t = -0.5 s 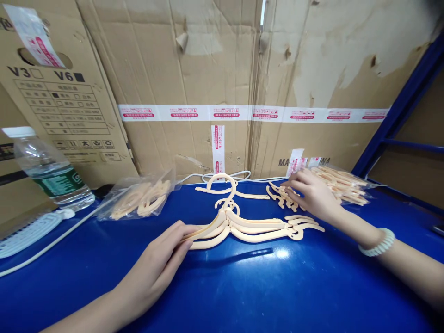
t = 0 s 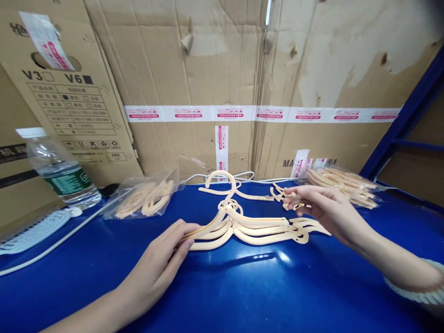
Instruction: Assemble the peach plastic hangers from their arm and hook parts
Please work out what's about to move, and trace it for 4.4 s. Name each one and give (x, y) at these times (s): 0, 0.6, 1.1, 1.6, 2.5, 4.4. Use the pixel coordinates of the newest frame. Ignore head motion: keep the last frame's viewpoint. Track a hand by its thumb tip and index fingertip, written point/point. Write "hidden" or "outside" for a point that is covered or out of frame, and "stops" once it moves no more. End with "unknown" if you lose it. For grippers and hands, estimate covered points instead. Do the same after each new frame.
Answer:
peach plastic hanger: (225, 208) (226, 208) (226, 210) (228, 215) (227, 213) (232, 239)
small peach hanger end hook: (286, 195) (291, 194) (292, 197) (287, 202) (294, 193) (312, 246)
left hand: (192, 239)/(205, 230) (192, 239)/(204, 230) (191, 240)/(204, 230) (190, 240)/(208, 229) (192, 241)/(205, 232) (194, 257)/(205, 256)
right hand: (295, 189)/(286, 193) (286, 213)/(288, 211) (289, 210)/(288, 211) (283, 214)/(289, 216) (287, 200)/(282, 194) unknown

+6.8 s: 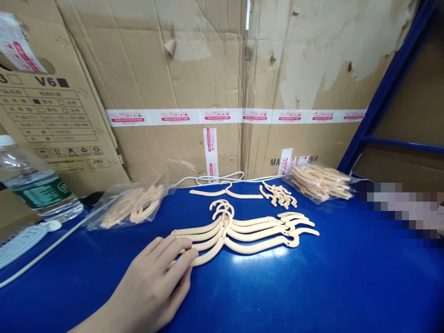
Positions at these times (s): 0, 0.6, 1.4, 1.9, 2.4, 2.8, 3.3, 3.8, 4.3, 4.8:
peach plastic hanger: (226, 191) (226, 191) (223, 192) (213, 206) (214, 216) (212, 217) (210, 215) (208, 216) (210, 220) (214, 224)
small peach hanger end hook: hidden hidden hidden hidden (268, 191) (269, 189) (257, 192) (279, 194) (276, 201) (274, 203)
left hand: (186, 260)/(199, 258) (187, 263)/(199, 260) (182, 258)/(197, 252) (182, 238)/(188, 209) (183, 241)/(201, 232) (181, 241)/(200, 232) stops

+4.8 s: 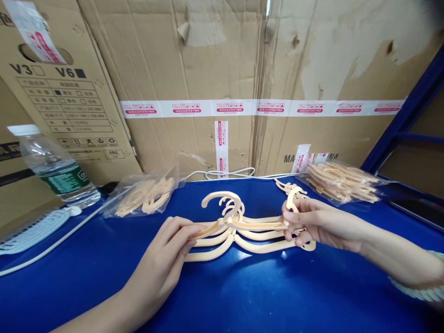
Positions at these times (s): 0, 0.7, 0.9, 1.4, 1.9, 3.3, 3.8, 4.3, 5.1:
peach plastic hanger: (233, 236) (233, 236) (233, 236) (233, 236) (233, 236) (242, 217) stops
peach plastic hanger: (226, 221) (226, 225) (224, 220) (223, 210) (235, 244) (242, 224) stops
peach plastic hanger: (234, 229) (234, 229) (234, 229) (234, 229) (234, 229) (241, 214) stops
peach plastic hanger: (234, 224) (234, 224) (234, 224) (234, 224) (234, 224) (240, 210) stops
peach plastic hanger: (233, 217) (233, 217) (233, 217) (233, 217) (233, 217) (239, 205) stops
small peach hanger end hook: (291, 203) (297, 201) (299, 199) (304, 190) (319, 231) (308, 223) (314, 227) stops
pile of small peach end hooks: (289, 189) (289, 189) (289, 189) (289, 189) (289, 189) (289, 189) (289, 189) (295, 190) (278, 187)
left hand: (189, 237)/(208, 230) (188, 238)/(210, 231) (190, 237)/(210, 228) (196, 242)/(210, 232) (192, 262)/(201, 271) (195, 245)/(206, 239) (196, 248)/(205, 240) (195, 250)/(206, 243) (196, 250)/(210, 240)
right hand: (283, 219)/(289, 218) (282, 217)/(291, 217) (281, 214)/(290, 216) (292, 190)/(286, 196) (323, 224)/(322, 228) (318, 218)/(316, 220) (307, 188)/(309, 192) (287, 190)/(289, 186) (281, 184)/(274, 178)

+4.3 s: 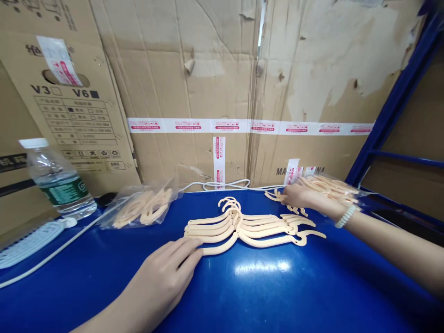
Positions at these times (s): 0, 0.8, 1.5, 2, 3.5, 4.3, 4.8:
peach plastic hanger: (237, 228) (237, 228) (242, 218) (234, 214) stops
peach plastic hanger: (237, 234) (237, 234) (243, 223) (243, 224) (243, 224) (241, 217) (258, 214)
peach plastic hanger: (237, 224) (237, 224) (241, 213) (232, 210) stops
peach plastic hanger: (235, 219) (235, 219) (239, 210) (232, 206) stops
peach plastic hanger: (234, 214) (234, 214) (237, 207) (230, 202) stops
small peach hanger end hook: (305, 237) (305, 237) (305, 217) (300, 221) (300, 221) (298, 219) hidden
small peach hanger end hook: hidden hidden hidden (268, 196) (204, 254) (197, 243) (191, 252)
pile of small peach end hooks: (286, 201) (270, 198) (255, 200) stops
left hand: (195, 257)/(204, 252) (195, 259)/(208, 249) (208, 270)/(216, 236) (205, 280)/(220, 275) (208, 252)/(208, 249) (201, 244)/(200, 241) (201, 253)/(185, 257)
right hand: (280, 201)/(282, 197) (274, 195)/(268, 189) (263, 229)/(254, 208) (271, 196)/(273, 198) (244, 230)/(241, 209) (248, 219)/(253, 222) (262, 220)/(266, 216)

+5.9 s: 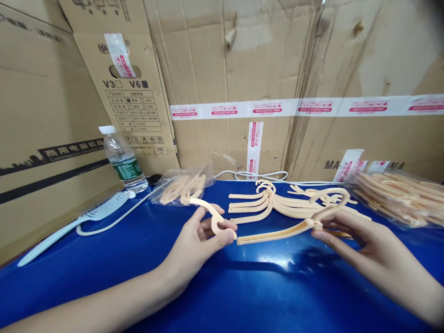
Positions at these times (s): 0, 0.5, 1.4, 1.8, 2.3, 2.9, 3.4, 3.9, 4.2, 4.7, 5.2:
peach plastic hanger: (314, 223) (317, 226) (318, 233) (310, 250) (311, 212) (291, 239) (287, 237) (280, 228) stops
small peach hanger end hook: (346, 216) (346, 216) (346, 216) (346, 216) (346, 216) (346, 216) (346, 216) (341, 211) (342, 212) (336, 211) (333, 210)
small peach hanger end hook: hidden hidden hidden hidden (442, 286) (408, 270) (403, 270) (391, 264) (378, 247) (366, 247) (364, 240)
small peach hanger end hook: (216, 217) (218, 224) (218, 225) (211, 224) (211, 230) (205, 269) (206, 263) (209, 241) (214, 238) stops
left hand: (236, 226)/(222, 213) (242, 239)/(232, 235) (241, 236)/(227, 237) (238, 236)/(218, 235) (241, 237)/(227, 239) outside/(280, 293) outside/(276, 284) outside/(273, 267) outside/(271, 266) outside/(269, 264) (260, 327)/(268, 265)
right hand: (313, 231)/(314, 230) (318, 234)/(318, 229) (322, 240)/(317, 234) (316, 260)/(309, 253) (313, 228)/(313, 226) (300, 246)/(298, 252) (289, 255)/(275, 221) (278, 244)/(271, 212) (287, 233)/(275, 210) (361, 238)/(356, 241) (351, 212)/(352, 217)

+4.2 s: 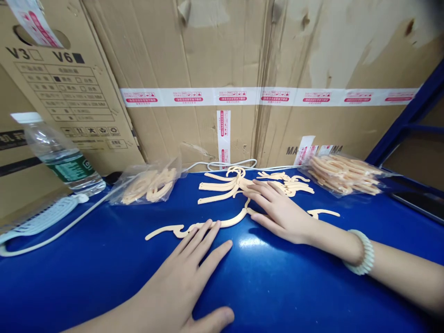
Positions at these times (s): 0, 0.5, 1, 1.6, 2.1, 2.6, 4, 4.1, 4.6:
peach plastic hanger: (237, 188) (237, 187) (237, 187) (237, 187) (237, 187) (237, 187) (241, 181) (243, 182) (262, 187)
small peach hanger end hook: hidden hidden hidden hidden hidden (299, 166) (165, 205) (162, 202) (161, 199)
left hand: (225, 315)/(235, 246) (226, 306)/(234, 244) (224, 301)/(233, 246) (223, 306)/(237, 264) (219, 304)/(237, 263) (223, 308)/(242, 265) (193, 204)/(184, 212) (190, 202)/(182, 208) (187, 202)/(181, 206)
right hand: (251, 215)/(242, 195) (307, 209)/(304, 212) (302, 189)/(303, 194) (309, 173)/(303, 172) (309, 176)/(303, 181) (316, 161)/(314, 164) (274, 194)/(276, 196) (277, 193)/(281, 194) (281, 194)/(279, 193)

